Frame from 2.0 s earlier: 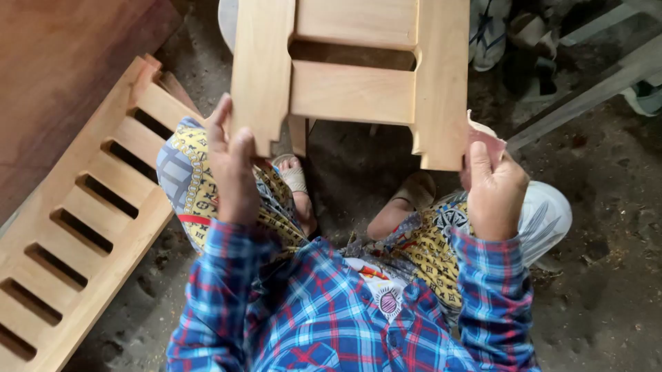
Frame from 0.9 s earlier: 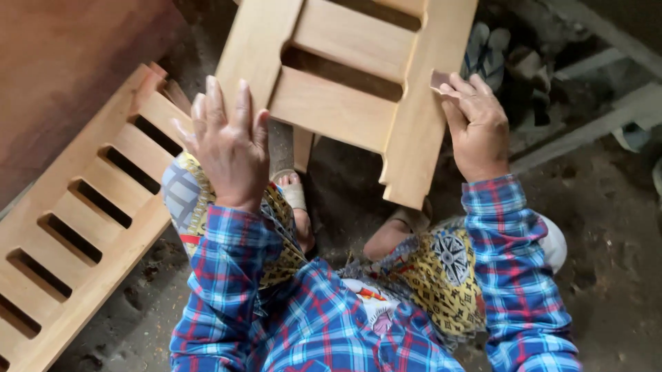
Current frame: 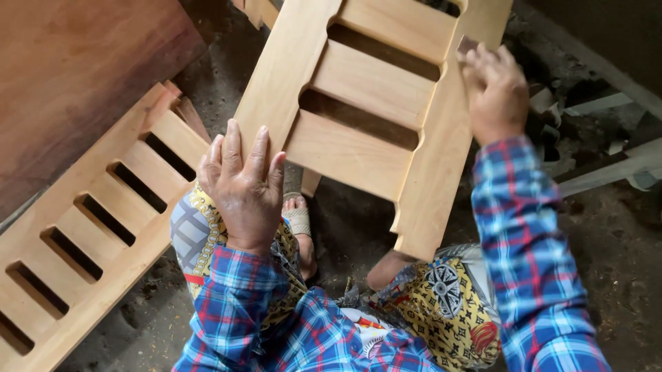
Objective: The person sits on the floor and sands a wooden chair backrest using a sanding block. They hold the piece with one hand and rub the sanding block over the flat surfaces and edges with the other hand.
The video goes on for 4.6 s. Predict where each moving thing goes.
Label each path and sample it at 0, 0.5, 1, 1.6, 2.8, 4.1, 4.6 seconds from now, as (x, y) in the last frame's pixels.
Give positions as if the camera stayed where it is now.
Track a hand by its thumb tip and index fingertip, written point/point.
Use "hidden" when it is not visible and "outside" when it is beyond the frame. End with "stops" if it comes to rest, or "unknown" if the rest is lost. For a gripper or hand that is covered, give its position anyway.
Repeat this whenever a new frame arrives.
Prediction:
short slatted wooden backrest: (381, 57) (377, 45) (373, 51) (374, 57) (376, 78) (346, 100) (343, 81)
sandpaper sanding block: (473, 54) (418, 150) (460, 66) (437, 147) (453, 228) (497, 75) (453, 102)
left hand: (282, 153)/(265, 131) (280, 155)/(264, 135) (278, 153)/(264, 135) (278, 155)/(266, 137) (260, 159)/(247, 136) (335, 168)/(340, 144) (330, 161)/(335, 150)
right hand: (469, 68)/(473, 52) (423, 167)/(414, 158) (456, 79)/(458, 64) (441, 162)/(433, 146) (416, 227)/(434, 220) (492, 89)/(494, 77) (452, 109)/(442, 116)

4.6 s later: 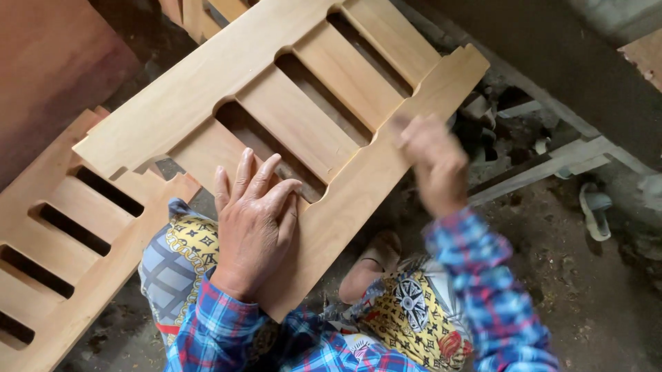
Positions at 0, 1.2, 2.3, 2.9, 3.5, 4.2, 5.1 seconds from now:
short slatted wooden backrest: (300, 119) (325, 132) (356, 125) (359, 124) (362, 125) (365, 126) (371, 124)
sandpaper sanding block: (408, 131) (368, 203) (297, 223) (298, 228) (310, 234) (305, 219) (306, 120)
left hand: (294, 200)/(299, 188) (345, 231)/(315, 171) (299, 237)/(314, 219) (301, 242)/(315, 221) (317, 247)/(328, 227) (305, 231)/(318, 214) (299, 130)/(314, 116)
right hand: (407, 139)/(399, 143) (368, 208)/(363, 201) (343, 227)/(338, 202) (347, 224)/(344, 202) (350, 222)/(349, 204) (352, 221)/(351, 204) (391, 201)/(400, 174)

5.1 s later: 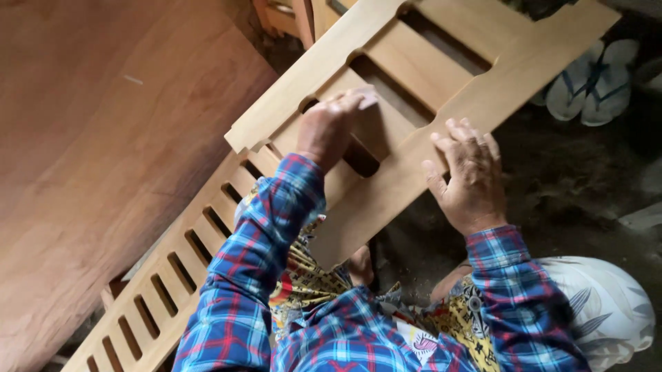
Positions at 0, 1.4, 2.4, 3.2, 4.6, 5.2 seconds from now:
sandpaper sanding block: (357, 101) (350, 85) (372, 206) (313, 195) (269, 162) (248, 157)
left hand: (351, 110)/(363, 96) (348, 98)/(355, 84) (385, 227)/(392, 202) (326, 212)/(330, 197) (292, 169)/(286, 152) (269, 162)/(262, 148)
right hand: (425, 167)/(435, 140) (429, 199)/(426, 151) (437, 162)/(415, 142) (391, 200)/(390, 164) (433, 219)/(456, 165) (427, 216)/(452, 163)

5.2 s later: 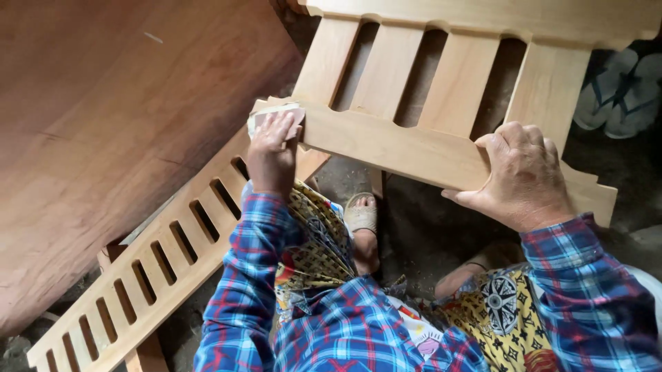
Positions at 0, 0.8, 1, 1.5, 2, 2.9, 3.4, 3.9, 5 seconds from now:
short slatted wooden backrest: (434, 83) (428, 80) (433, 81) (428, 79) (428, 80) (428, 80) (433, 81) (438, 81) (404, 82)
sandpaper sanding block: (277, 123) (287, 123) (419, 147) (300, 120) (512, 195) (497, 187) (281, 102) (352, 120) (564, 154)
left hand: (298, 130)/(292, 115) (315, 129)/(303, 113) (443, 170)/(442, 153) (321, 131)/(315, 116) (537, 241)/(543, 210) (498, 230)/(519, 206) (310, 110)/(297, 88) (363, 133)/(371, 115) (464, 167)/(464, 133)
right hand: (450, 201)/(482, 150) (499, 157)/(524, 141) (547, 132)/(551, 145) (538, 149)/(545, 165) (600, 139)/(561, 152) (556, 148)/(536, 158) (532, 164)/(545, 163) (529, 167)/(547, 164) (548, 164)/(575, 143)

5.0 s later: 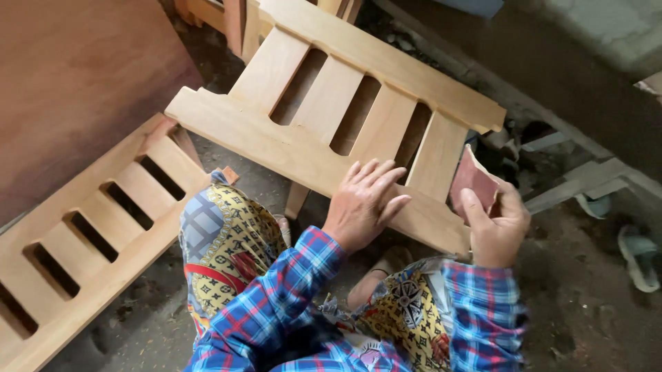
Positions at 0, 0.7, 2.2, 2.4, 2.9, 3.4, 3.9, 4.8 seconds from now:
short slatted wooden backrest: (352, 119) (334, 104) (320, 101) (320, 99) (313, 101) (315, 104) (316, 102) (284, 99)
sandpaper sanding block: (474, 186) (437, 121) (348, 148) (346, 137) (358, 120) (372, 96) (305, 86) (307, 69)
left hand: (408, 198)/(405, 168) (397, 191)/(403, 180) (265, 93)/(244, 64) (273, 101)/(240, 62) (279, 108)/(252, 75) (282, 111)/(254, 72) (285, 121)/(260, 76) (251, 88)/(230, 60)
right hand: (464, 193)/(480, 177) (435, 139)/(429, 123) (350, 167)/(343, 151) (342, 158)/(342, 137) (352, 141)/(353, 124) (368, 106)/(370, 95) (301, 101)/(301, 96) (305, 80)/(303, 73)

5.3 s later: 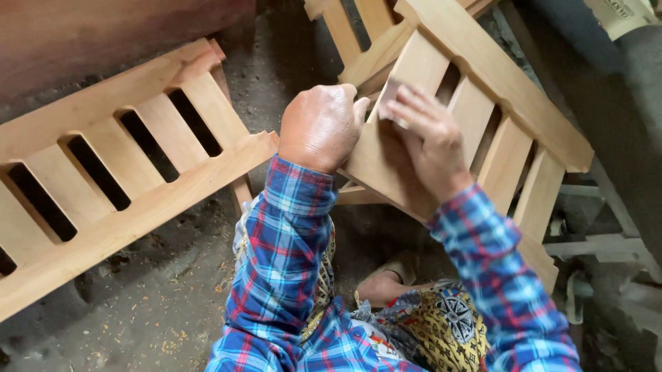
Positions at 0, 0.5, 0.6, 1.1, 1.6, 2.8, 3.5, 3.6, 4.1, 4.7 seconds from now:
short slatted wooden backrest: (471, 134) (471, 135) (472, 140) (475, 150) (479, 154) stops
sandpaper sanding block: (396, 101) (394, 119) (399, 155) (534, 250) (529, 251) (420, 204) (417, 196) (412, 201) (540, 247) (534, 245)
left hand: (368, 102)/(347, 114) (369, 106)/(346, 101) (372, 110)/(348, 102) (377, 125)/(352, 126) (380, 127)/(362, 119) (392, 130)/(386, 102) (398, 129)/(385, 107) (399, 128)/(385, 106) (401, 137)/(389, 105) (400, 138)/(386, 105)
right hand: (395, 121)/(388, 106) (396, 141)/(388, 123) (399, 175)/(394, 158) (525, 258)/(532, 247) (513, 260)/(517, 251) (401, 219)/(406, 201) (402, 223)/(407, 192) (403, 231)/(403, 200) (526, 251)/(531, 241) (524, 257)/(531, 244)

